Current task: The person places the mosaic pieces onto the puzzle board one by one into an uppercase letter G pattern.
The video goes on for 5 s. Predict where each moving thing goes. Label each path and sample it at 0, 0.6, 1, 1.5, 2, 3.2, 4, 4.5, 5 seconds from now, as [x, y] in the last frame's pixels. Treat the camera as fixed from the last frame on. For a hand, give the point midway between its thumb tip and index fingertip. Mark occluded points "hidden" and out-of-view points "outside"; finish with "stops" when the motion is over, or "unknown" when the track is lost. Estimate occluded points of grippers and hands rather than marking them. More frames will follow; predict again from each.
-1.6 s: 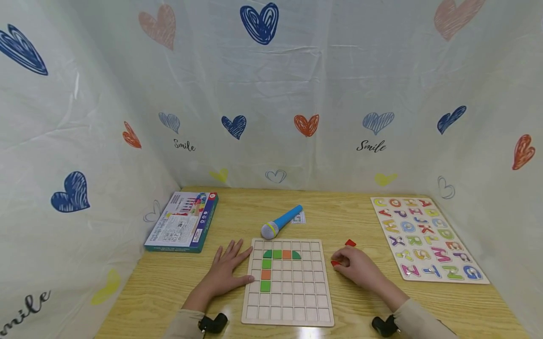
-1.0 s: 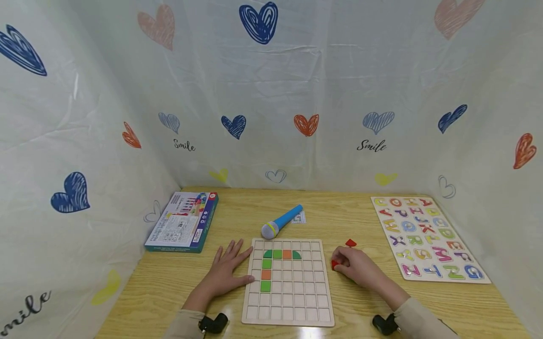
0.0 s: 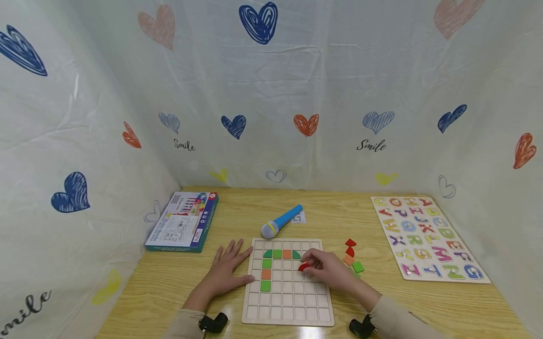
red quarter-circle mosaic piece: [304, 266] [271, 292] [265, 297] stops
right hand: [299, 270] [266, 294] [260, 299] [260, 298] [259, 303] [270, 292] [325, 265] [348, 252] [350, 246]

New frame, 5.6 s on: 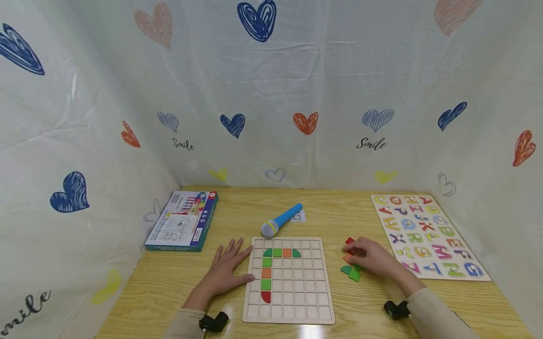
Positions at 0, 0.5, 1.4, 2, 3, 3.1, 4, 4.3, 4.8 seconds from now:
light green square mosaic piece: [358, 268] [358, 268] [359, 263] [327, 269] [275, 296] stops
right hand: [344, 257] [345, 259] [358, 265] [325, 270] [272, 299] [272, 301] [300, 284] [324, 274] [347, 264]

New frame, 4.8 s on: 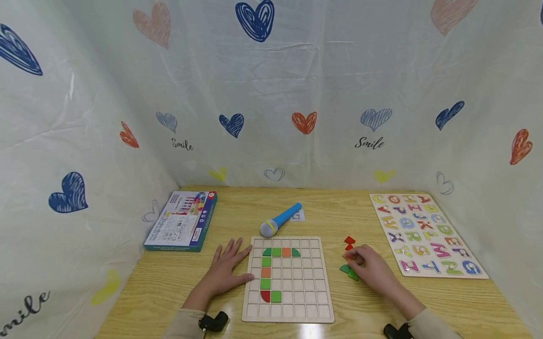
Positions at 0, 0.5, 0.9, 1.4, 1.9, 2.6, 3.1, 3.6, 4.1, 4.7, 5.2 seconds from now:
orange square mosaic piece: [346, 256] [348, 257] [347, 258] [320, 268] [292, 288] [287, 296] stops
dark green quarter-circle mosaic piece: [344, 268] [344, 268] [344, 268] [344, 268] [344, 268] [344, 268] [344, 268] [345, 268] [345, 267] [343, 264] [322, 275]
right hand: [346, 263] [346, 259] [346, 258] [319, 268] [289, 290] [283, 301] [291, 293] [327, 272] [341, 270] [339, 267] [319, 278]

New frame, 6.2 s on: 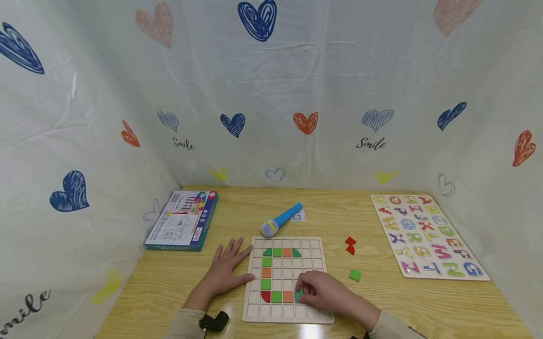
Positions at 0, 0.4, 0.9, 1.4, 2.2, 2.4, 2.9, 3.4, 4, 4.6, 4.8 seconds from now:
light green square mosaic piece: [355, 275] [355, 275] [355, 275] [354, 273] [352, 270] [344, 269] [321, 270] [301, 281] [298, 284] stops
right hand: [296, 301] [296, 300] [305, 287] [339, 271] [347, 275] [340, 273] [318, 271] [298, 283] [295, 287] [328, 260] [343, 252]

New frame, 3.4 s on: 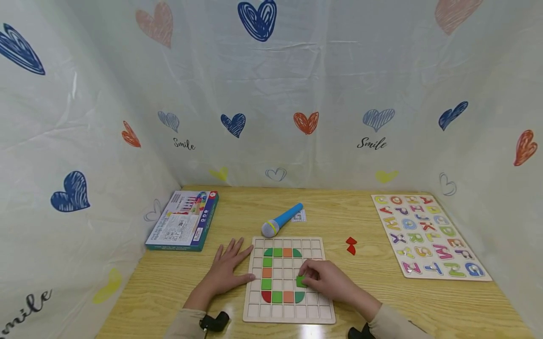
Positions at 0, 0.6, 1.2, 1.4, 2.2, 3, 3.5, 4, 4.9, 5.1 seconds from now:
red quarter-circle mosaic piece: [351, 250] [351, 250] hidden hidden [350, 252] [313, 267] [297, 272] stops
right hand: [299, 283] [295, 288] [328, 260] [343, 252] [348, 256] [310, 267] [294, 274] [293, 277] [339, 245] [347, 241]

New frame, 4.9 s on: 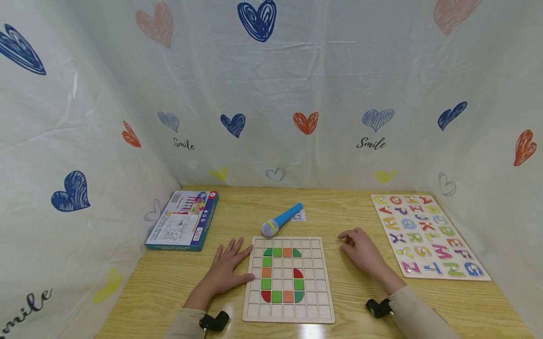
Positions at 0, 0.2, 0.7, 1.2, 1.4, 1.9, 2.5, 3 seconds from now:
red quarter-circle mosaic piece: [350, 240] [350, 239] [350, 246] [334, 251] [319, 257] [292, 268] [286, 272] hidden
right hand: [338, 245] [346, 241] [347, 250] [329, 256] [317, 259] [289, 269] [283, 273] unknown

